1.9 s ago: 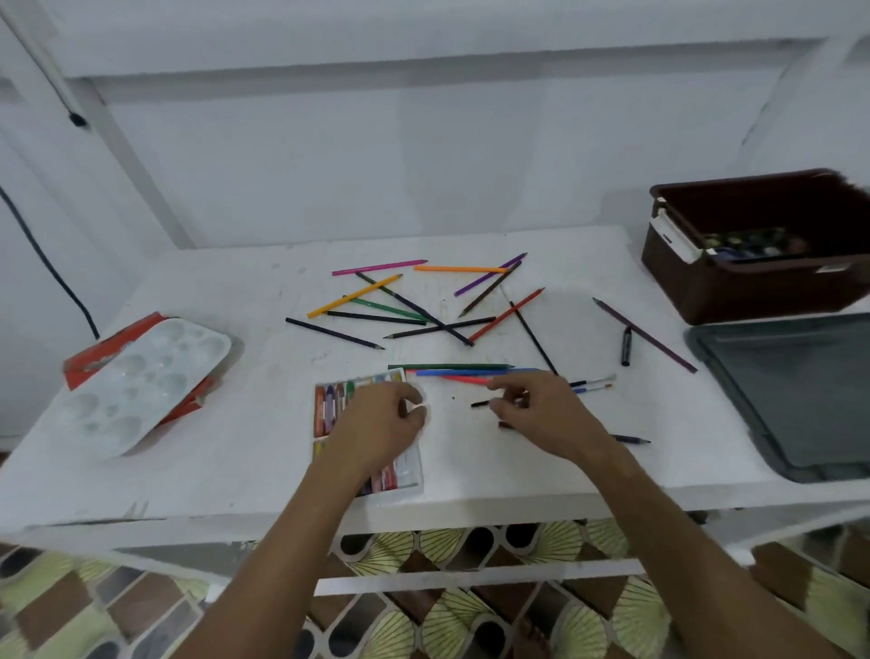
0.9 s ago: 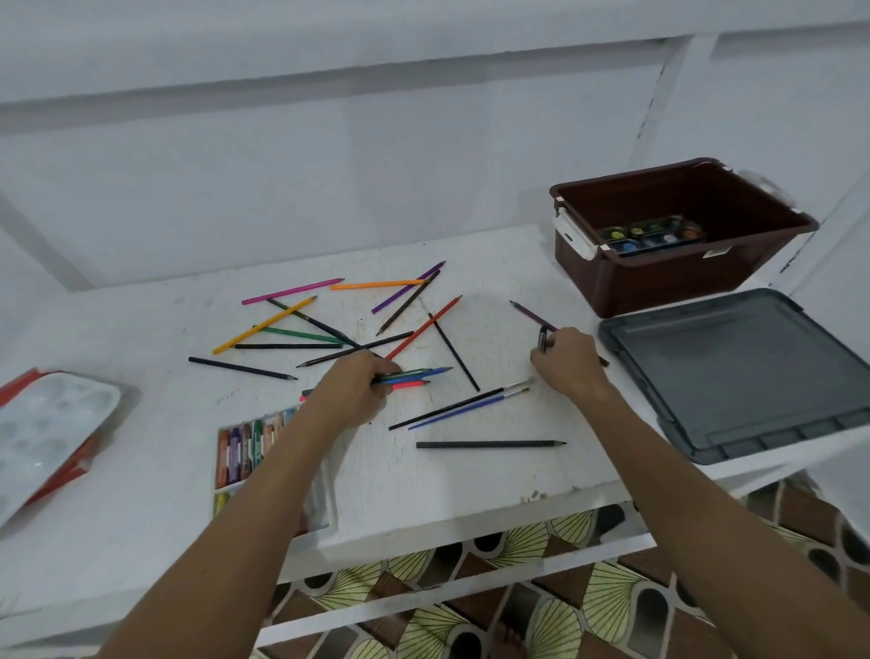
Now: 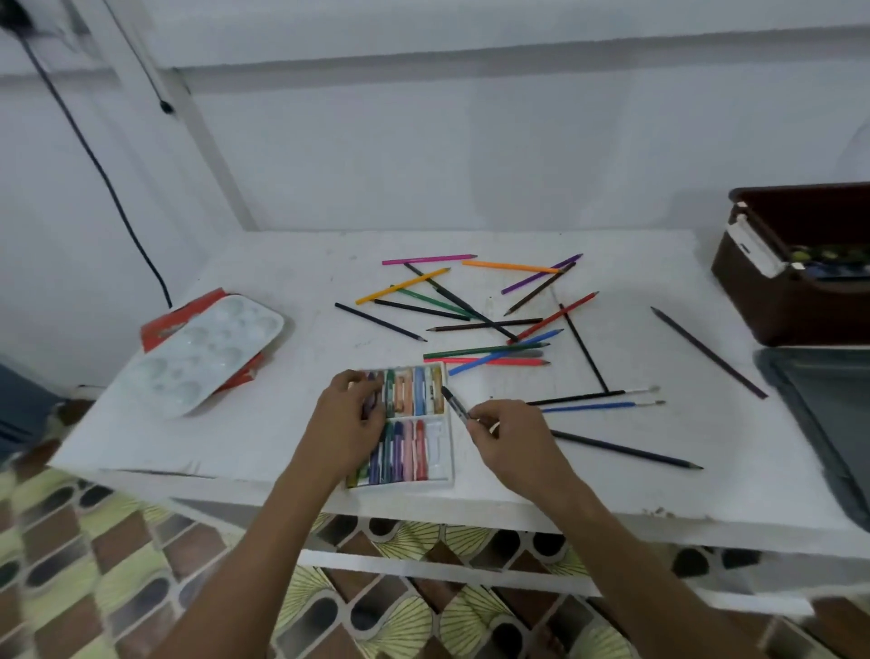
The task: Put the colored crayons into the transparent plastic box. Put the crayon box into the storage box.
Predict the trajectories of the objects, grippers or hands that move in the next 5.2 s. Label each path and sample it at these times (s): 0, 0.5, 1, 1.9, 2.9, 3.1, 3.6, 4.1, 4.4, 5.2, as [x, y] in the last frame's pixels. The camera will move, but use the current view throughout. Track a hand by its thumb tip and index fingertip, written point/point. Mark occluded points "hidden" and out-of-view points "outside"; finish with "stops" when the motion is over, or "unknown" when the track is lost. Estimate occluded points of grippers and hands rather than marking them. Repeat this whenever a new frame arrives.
black crayon: [455, 404] [549, 373] [570, 371] [437, 434] [437, 444] [437, 444] [439, 447] [439, 447] hidden hidden
white paint palette: [207, 353] [207, 353] [207, 353] [207, 353] [207, 353] [207, 353] [207, 353] [207, 353] [207, 353] [232, 347]
left hand: [381, 402]/[379, 380] [518, 352]/[522, 342] [523, 344]/[517, 341] [428, 421]/[425, 419] [427, 448]/[427, 415] [425, 449]/[427, 416] [422, 450]/[422, 413] [410, 443]/[412, 412] [278, 384]/[275, 366] [161, 377]/[152, 365]
right hand: [469, 415]/[466, 414] [561, 388]/[555, 391] [581, 385]/[575, 385] [450, 445]/[447, 451] [428, 438]/[423, 412] [422, 444]/[422, 410] [420, 443]/[423, 412] [418, 440]/[420, 416] [330, 394]/[335, 384] [262, 362]/[260, 363]

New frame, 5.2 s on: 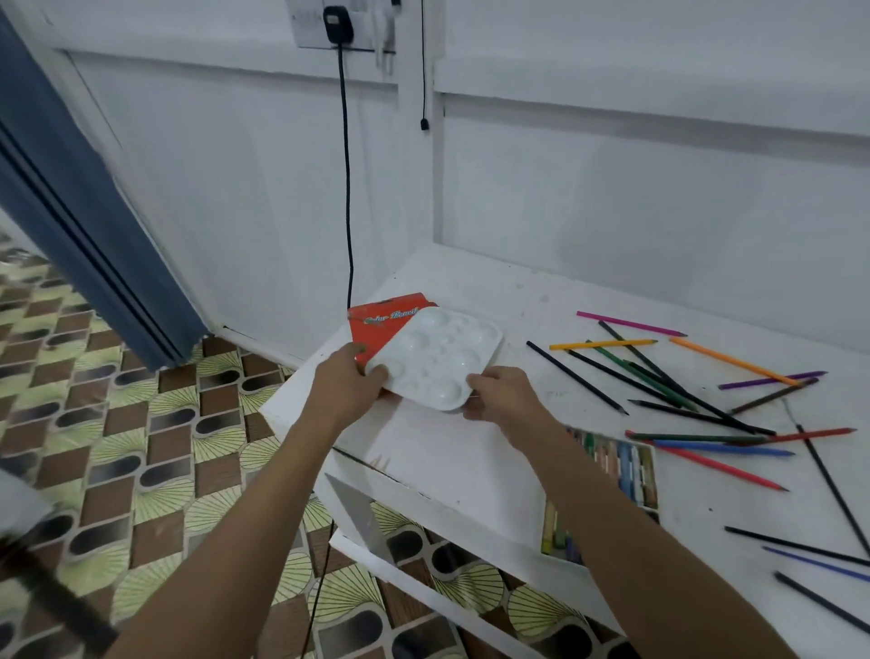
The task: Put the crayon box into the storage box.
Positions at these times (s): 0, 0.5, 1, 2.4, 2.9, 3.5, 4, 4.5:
white paint palette: [435, 356] [515, 358] [508, 367] [515, 370] stops
red colored pencil box: [386, 330] [401, 348] [391, 344] [681, 418] [652, 387] [635, 394] stops
red and white oil pastels box: hidden [436, 348] [436, 348] [436, 348] [436, 348] [428, 348] [391, 345] [529, 301]
left hand: [381, 368]/[369, 351] [389, 368]/[360, 390] [351, 361]/[349, 366] [641, 395]/[642, 378] [590, 363]/[577, 352] [453, 351]/[446, 340] [371, 369]/[367, 373] [498, 326]/[505, 340]
right hand: [469, 382]/[464, 382] [559, 382]/[559, 392] [548, 389]/[557, 382] [683, 485]/[720, 383] [634, 447]/[648, 333] [525, 378]/[526, 346] [410, 370]/[422, 347] [537, 331]/[524, 308]

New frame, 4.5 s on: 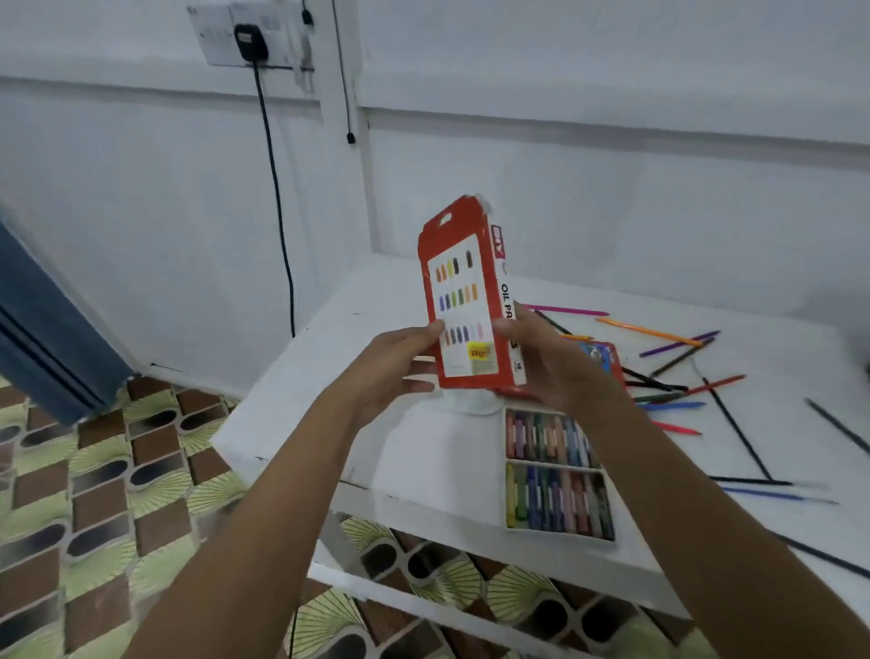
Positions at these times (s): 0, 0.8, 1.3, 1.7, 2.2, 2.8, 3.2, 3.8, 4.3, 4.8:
clear plastic tray of crayons: [555, 472] [562, 472] [547, 483] [548, 489] [560, 470] [587, 469] [599, 468] [605, 474] [620, 482] [603, 477]
red and white oil pastels box: [470, 295] [751, 455] [775, 501] [775, 528] [787, 523] [787, 518] [781, 514] [765, 511] [743, 508] [736, 506]
left hand: [446, 323]/[454, 336] [612, 450]/[527, 411] [564, 455]/[509, 404] [505, 500]/[610, 456] [587, 536]/[590, 424] [626, 535]/[620, 429] [638, 528]/[623, 422] [623, 536]/[611, 415] [649, 547]/[632, 418] [578, 470]/[562, 472]
right hand: [481, 323]/[468, 305] [716, 530]/[714, 406] [762, 588]/[731, 450] [784, 607]/[727, 457] [739, 575]/[705, 440] [730, 565]/[703, 439] [729, 562]/[701, 438] [727, 565]/[704, 434] [717, 562]/[704, 436] [772, 511]/[775, 501]

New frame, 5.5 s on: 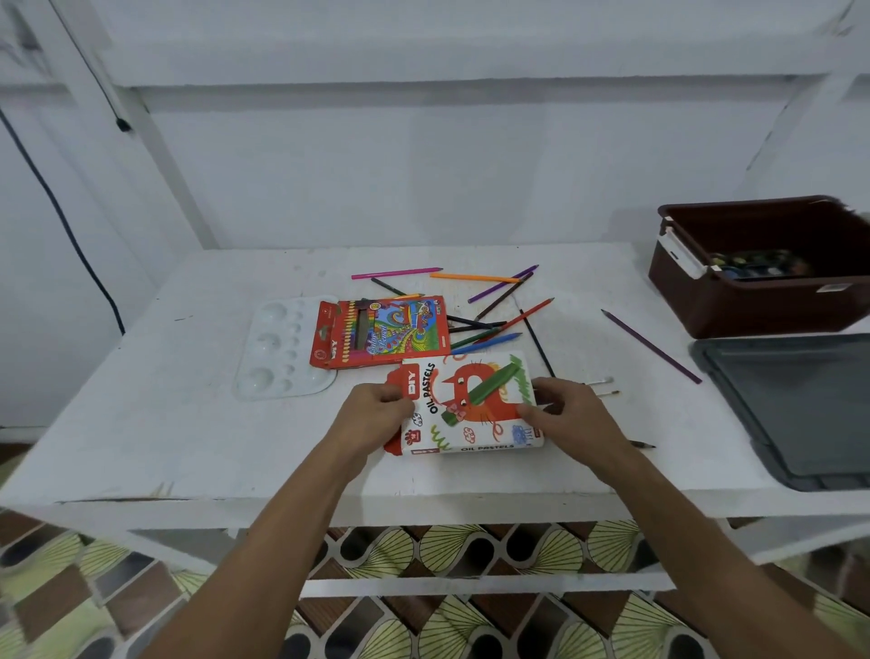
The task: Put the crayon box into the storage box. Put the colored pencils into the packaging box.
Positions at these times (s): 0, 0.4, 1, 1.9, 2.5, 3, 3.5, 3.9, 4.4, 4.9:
red colored pencil box: [381, 332] [381, 332] [381, 332] [381, 332] [381, 332] [381, 332] [385, 334] [404, 368] [414, 384] [435, 378]
red and white oil pastels box: [465, 404] [494, 322] [791, 201] [768, 274] [751, 267] stops
left hand: [412, 402]/[419, 399] [444, 325]/[451, 302] [735, 207]/[719, 192] [742, 271]/[707, 266] [735, 224]/[717, 215] [474, 278]/[461, 275] [324, 323]/[313, 349] [337, 370]/[338, 371] [355, 324]/[345, 325] [403, 301]/[407, 297]
right hand: [518, 405]/[520, 387] [561, 332]/[557, 314] [852, 212]/[850, 199] [816, 283]/[817, 266] [793, 237]/[795, 220] [533, 282]/[527, 271] [429, 320]/[435, 308] [456, 359]/[465, 329] [424, 432]/[435, 333] [441, 414]/[438, 321]

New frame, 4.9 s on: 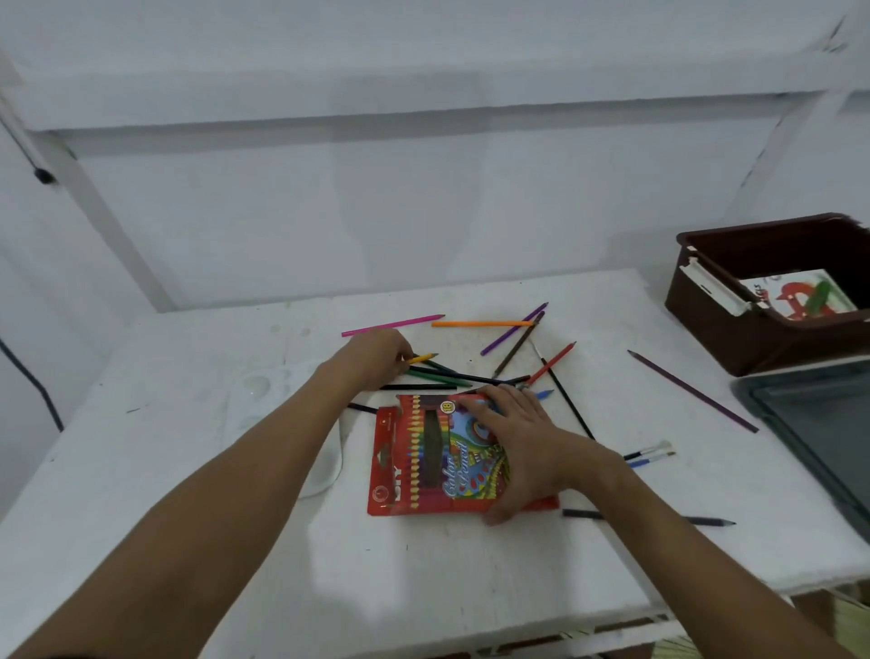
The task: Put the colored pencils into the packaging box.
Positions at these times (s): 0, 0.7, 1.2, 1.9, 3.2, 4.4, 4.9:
red colored pencil box: [457, 454] [472, 443] [428, 475] [418, 525] [418, 527] [425, 518] [425, 518]
yellow and dark green pencils: [405, 360] [403, 338] [303, 418] [363, 521] hidden hidden hidden
left hand: [408, 362]/[410, 354] [408, 337]/[417, 342] [286, 398]/[291, 399] [324, 508]/[301, 569] [344, 498]/[341, 491] [386, 406]/[408, 382] [383, 396]/[394, 387]
right hand: [480, 511]/[460, 391] [499, 489]/[476, 379] [469, 549]/[434, 413] [454, 602]/[408, 471] [453, 599]/[401, 476] [462, 588]/[413, 467] [462, 586]/[416, 465]

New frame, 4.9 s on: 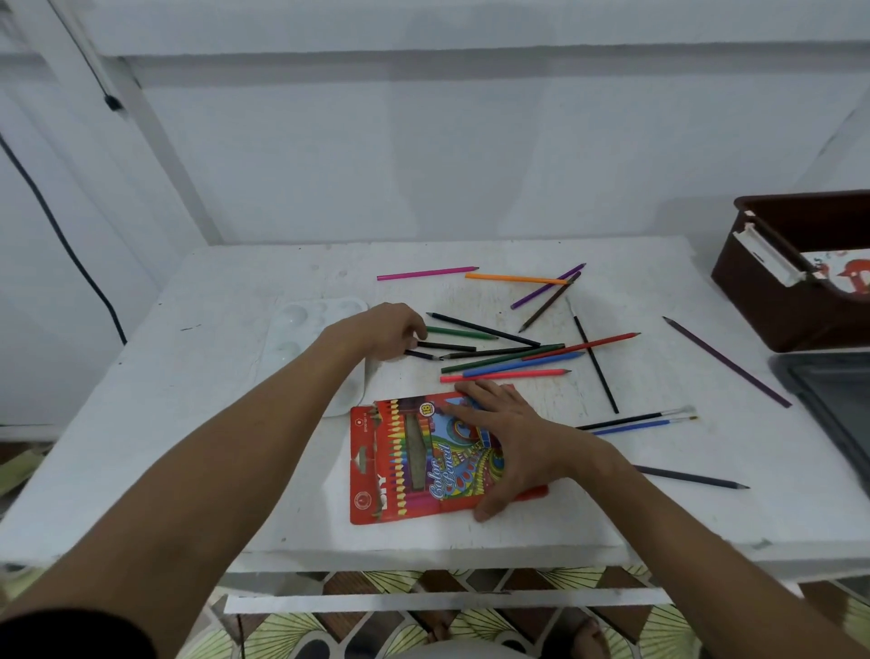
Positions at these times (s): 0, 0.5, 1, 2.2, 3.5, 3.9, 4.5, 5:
pair of dark pencils: [424, 347] [402, 320] [401, 345] [289, 440] [317, 440] [348, 442] [360, 428] [368, 426]
left hand: [413, 337]/[424, 330] [403, 283]/[408, 277] [401, 357]/[392, 348] [253, 426]/[258, 425] [283, 424]/[267, 404] [357, 446]/[344, 430] [343, 434]/[357, 424] [356, 436]/[357, 408]
right hand: [473, 508]/[439, 400] [472, 506]/[440, 400] [472, 505]/[440, 398] [439, 471]/[439, 397] [448, 442]/[448, 395] stops

